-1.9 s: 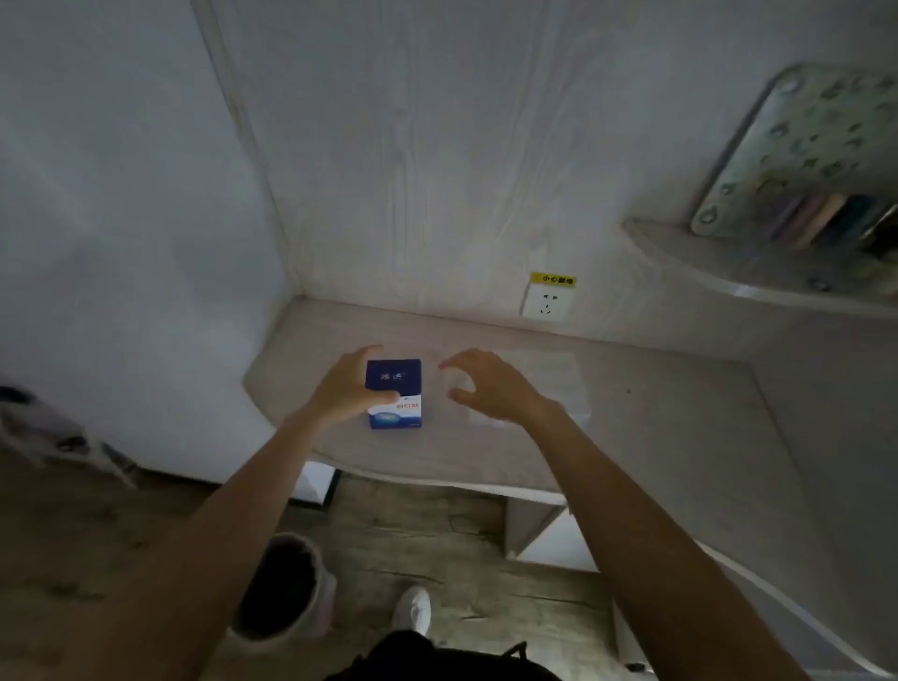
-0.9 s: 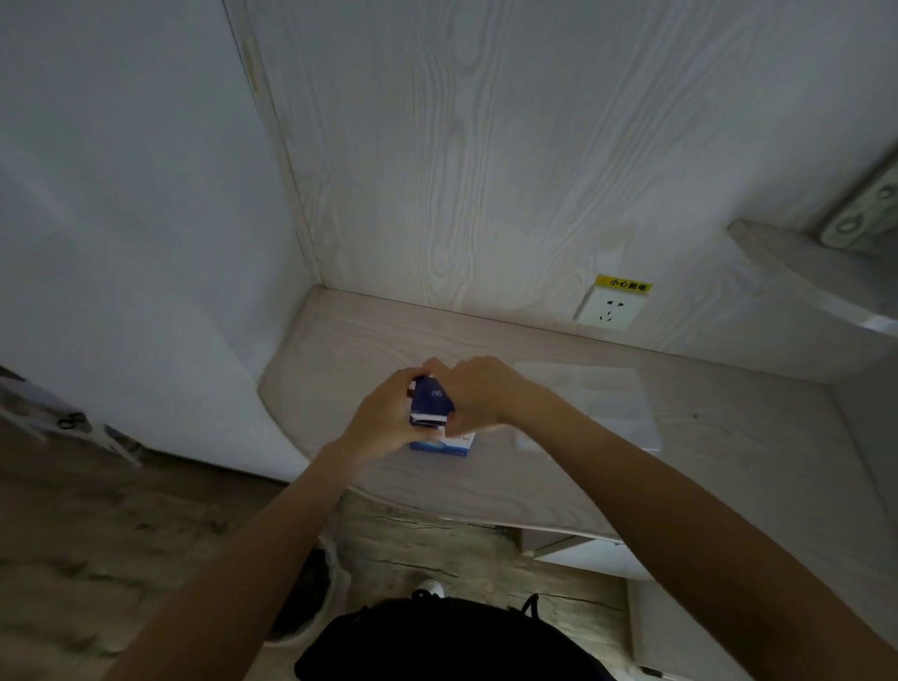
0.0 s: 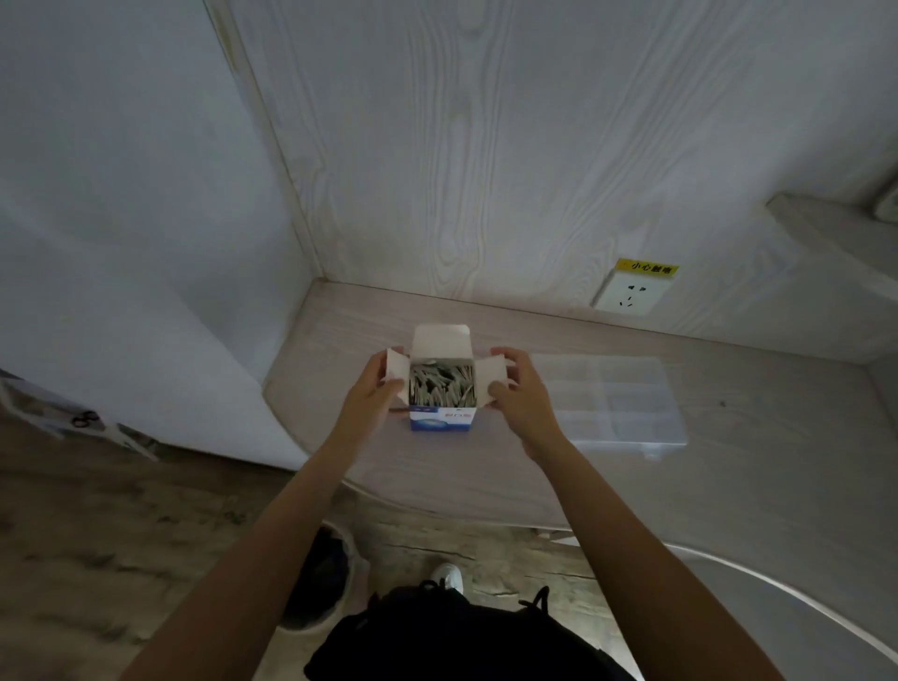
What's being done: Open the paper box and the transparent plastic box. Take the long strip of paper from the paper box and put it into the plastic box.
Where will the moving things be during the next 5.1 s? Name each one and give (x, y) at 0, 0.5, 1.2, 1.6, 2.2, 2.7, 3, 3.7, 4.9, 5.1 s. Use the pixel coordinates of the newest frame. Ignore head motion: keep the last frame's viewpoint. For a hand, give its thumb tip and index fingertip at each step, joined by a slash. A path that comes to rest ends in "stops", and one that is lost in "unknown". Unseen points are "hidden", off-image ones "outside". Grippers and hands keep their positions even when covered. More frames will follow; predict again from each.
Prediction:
blue and white paper box: (442, 390) (421, 378) (432, 380) (432, 380) (432, 380) (432, 380) (432, 380) (447, 380) stops
transparent plastic compartment box: (606, 400) (606, 400) (596, 404) (616, 435) (596, 461) (601, 460) stops
left hand: (402, 378)/(402, 349) (380, 351)/(387, 345) (582, 465)/(578, 405) (593, 464)/(591, 417) (520, 447)/(513, 414) (529, 437)/(530, 402) (441, 384)/(422, 333) (453, 401)/(414, 342) stops
right hand: (491, 385)/(491, 353) (461, 383)/(457, 365) (635, 450)/(636, 390) (649, 479)/(648, 429) (676, 387)/(673, 369) (633, 404)/(627, 389) (517, 357)/(503, 355) (457, 353)/(456, 353) (439, 359)/(431, 343) (446, 332)/(445, 327)

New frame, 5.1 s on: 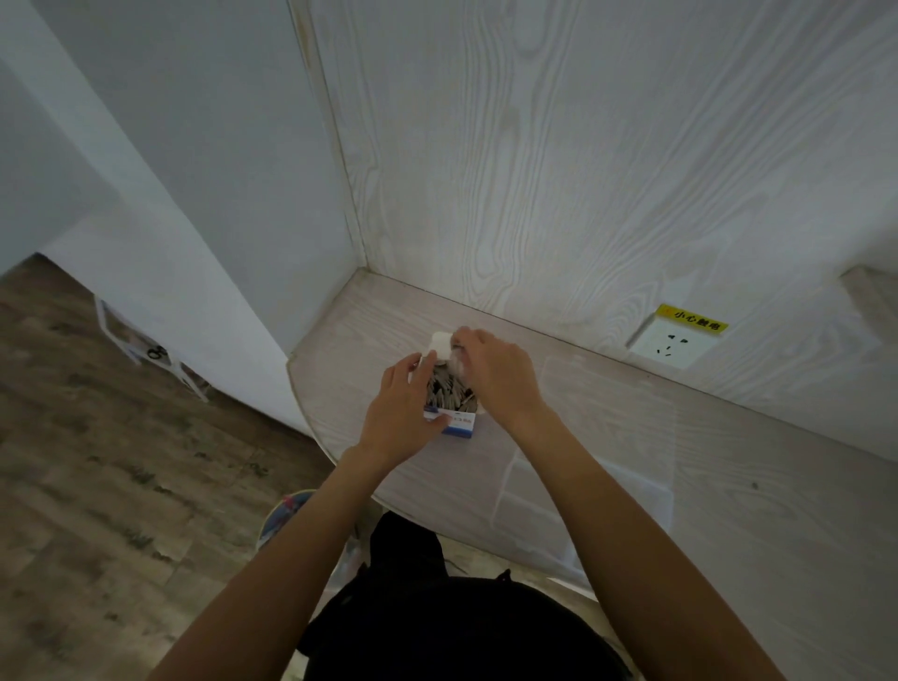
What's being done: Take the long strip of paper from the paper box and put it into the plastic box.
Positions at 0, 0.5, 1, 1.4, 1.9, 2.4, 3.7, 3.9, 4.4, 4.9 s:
bunch of white and green paper strips: (457, 359) (544, 412) (562, 477) (497, 456) (486, 463) (511, 449) (550, 466) (546, 463) (541, 465) (536, 464)
left hand: (449, 409)/(429, 346) (537, 379)/(535, 347) (577, 495)/(581, 494) (515, 464)/(523, 466) (489, 445)/(509, 464) (520, 447)/(531, 458) (539, 462)/(541, 459) (528, 455)/(526, 453) (536, 442)/(530, 442) (519, 455)/(534, 439)
right hand: (456, 344)/(458, 338) (574, 394)/(571, 394) (601, 483)/(608, 457) (603, 485)/(597, 476) (571, 450)/(568, 450) (562, 447)/(554, 446) (579, 453)/(579, 454) (573, 451)/(574, 457) (573, 455)/(573, 454) (573, 404)/(566, 394)

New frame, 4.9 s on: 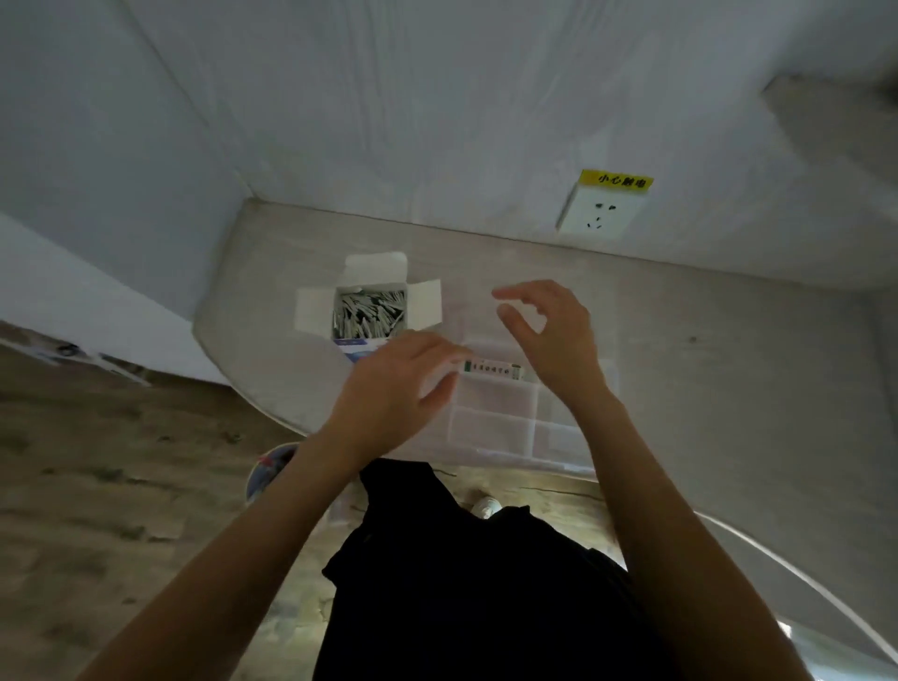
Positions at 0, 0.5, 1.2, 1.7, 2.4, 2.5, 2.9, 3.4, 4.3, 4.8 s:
blue and white paper box: (369, 317) (374, 310) (370, 287) (377, 283) (368, 282) stops
bunch of white and green paper strips: hidden hidden (365, 252) (387, 237) (502, 325) (503, 341) (487, 363) (429, 340) (471, 349) (472, 355)
left hand: (452, 369)/(464, 348) (377, 327)/(350, 261) (376, 303)/(346, 245) (383, 304)/(343, 236) (506, 343)/(515, 329) (510, 358)/(514, 342) (494, 373)/(492, 359) (437, 353)/(436, 338) (484, 360)/(482, 347) (477, 352)/(483, 345)
right hand: (501, 302)/(493, 292) (385, 289)/(394, 290) (354, 242)/(373, 234) (406, 213)/(395, 202) (530, 305)/(543, 301) (539, 324)/(544, 334) (522, 368)/(527, 342) (535, 343)/(532, 338) (498, 355)/(505, 320) (513, 351)/(520, 345)

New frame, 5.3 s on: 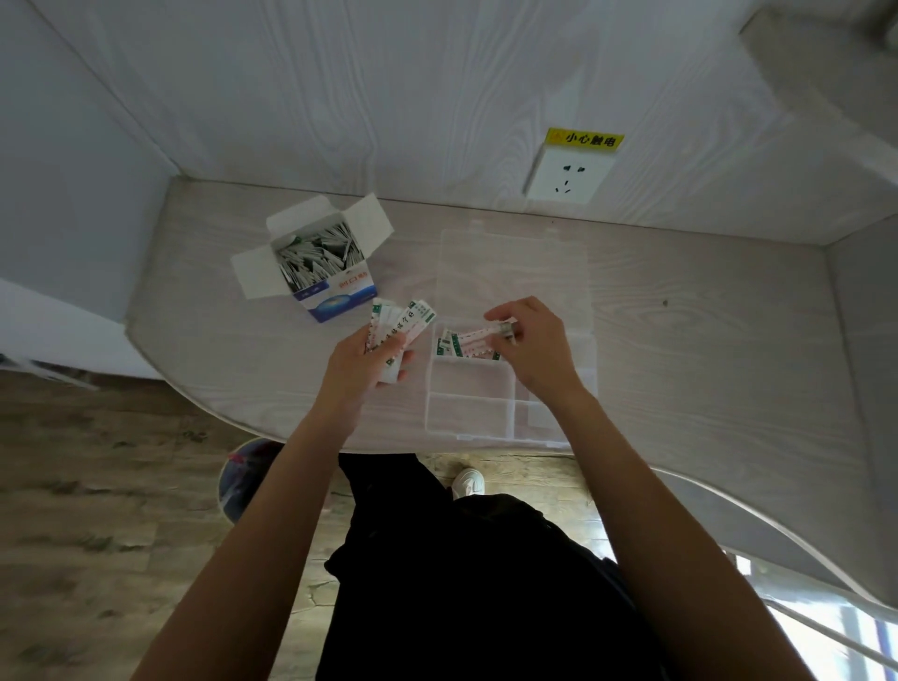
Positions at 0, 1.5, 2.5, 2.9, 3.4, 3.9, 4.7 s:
bunch of white and green paper strips: (396, 333) (408, 340) (408, 339) (406, 339) (408, 344) (437, 359) (399, 339)
left hand: (403, 333)/(404, 321) (410, 347)/(415, 327) (412, 345)/(417, 324) (410, 345)/(415, 325) (411, 347)/(413, 328) (436, 346)/(452, 349) (402, 334)/(401, 341)
right hand: (493, 337)/(488, 320) (491, 318)/(497, 316) (476, 325)/(473, 324) (480, 331)/(473, 326) (458, 328)/(448, 325) (454, 342)/(454, 327) (482, 335)/(475, 326)

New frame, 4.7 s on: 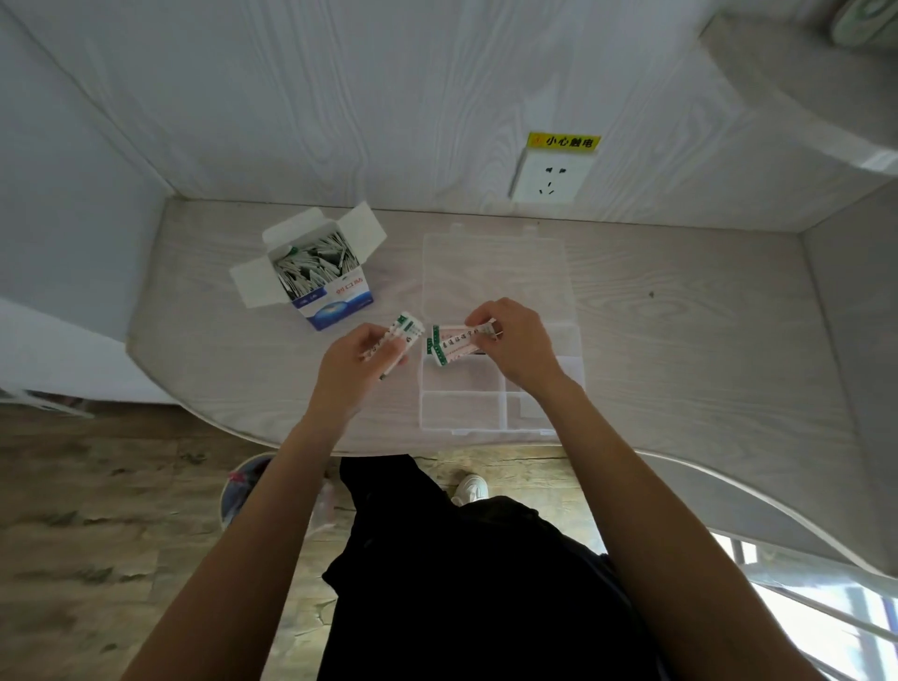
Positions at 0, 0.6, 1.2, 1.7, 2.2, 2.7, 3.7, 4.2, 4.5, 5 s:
blue and white paper box: (321, 275) (321, 275) (321, 275) (321, 275) (321, 275) (321, 275) (319, 279) (344, 291) stops
bunch of white and green paper strips: (397, 341) (432, 301) (475, 344) (459, 346) (459, 347) (460, 348) (452, 347) stops
left hand: (400, 336)/(399, 343) (424, 297)/(423, 288) (473, 339)/(465, 332) (438, 339)/(433, 332) (455, 336)/(443, 329) (452, 339)/(441, 331) (316, 298)/(265, 245) (344, 308)/(297, 257) stops
right hand: (477, 334)/(470, 325) (465, 323)/(464, 324) (496, 342)/(498, 341) (486, 332)/(488, 336) (480, 328)/(482, 333) (485, 329)/(492, 338) (316, 252)/(334, 245) (332, 252)/(350, 253) (346, 253)/(346, 258) (335, 268)/(345, 236)

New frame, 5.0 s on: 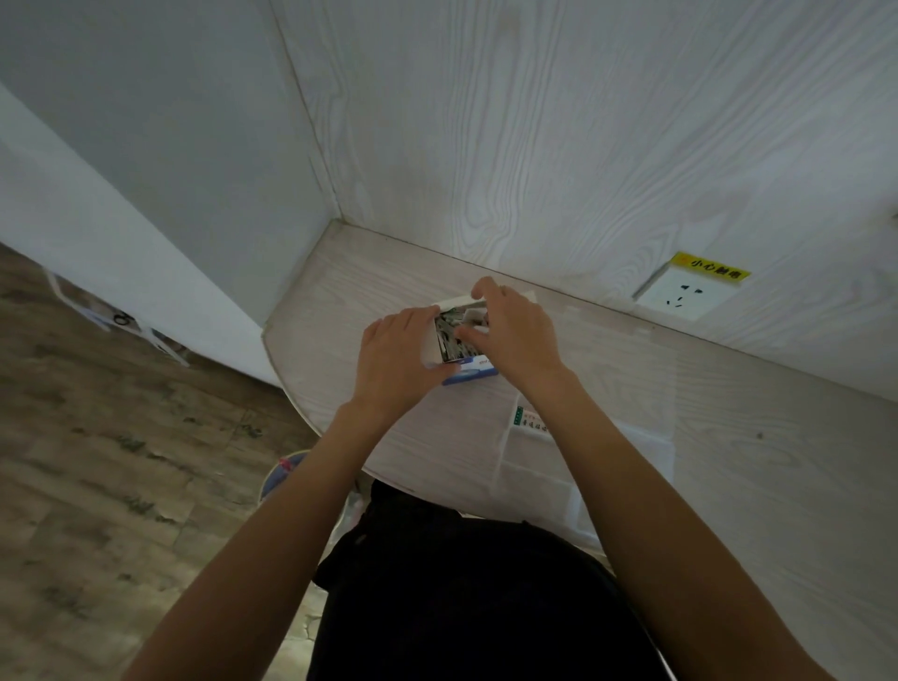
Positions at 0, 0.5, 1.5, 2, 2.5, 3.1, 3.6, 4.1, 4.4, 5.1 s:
bunch of white and green paper strips: (476, 317) (489, 304) (586, 320) (614, 421) (493, 412) (498, 409) (508, 407) (513, 386) (559, 402) (564, 427)
left hand: (461, 359)/(432, 305) (459, 352)/(432, 297) (576, 330)/(584, 346) (603, 425)/(604, 450) (496, 401)/(510, 413) (506, 400)/(509, 414) (527, 409)/(521, 411) (506, 386)/(519, 387) (545, 400)/(554, 373) (552, 414)/(567, 404)
right hand: (461, 323)/(477, 297) (501, 288)/(500, 290) (607, 315)/(622, 288) (658, 402)/(670, 400) (600, 406)/(613, 413) (554, 410)/(550, 407) (538, 404)/(545, 391) (581, 416)/(581, 413) (589, 416)/(581, 410) (584, 425)/(589, 421)

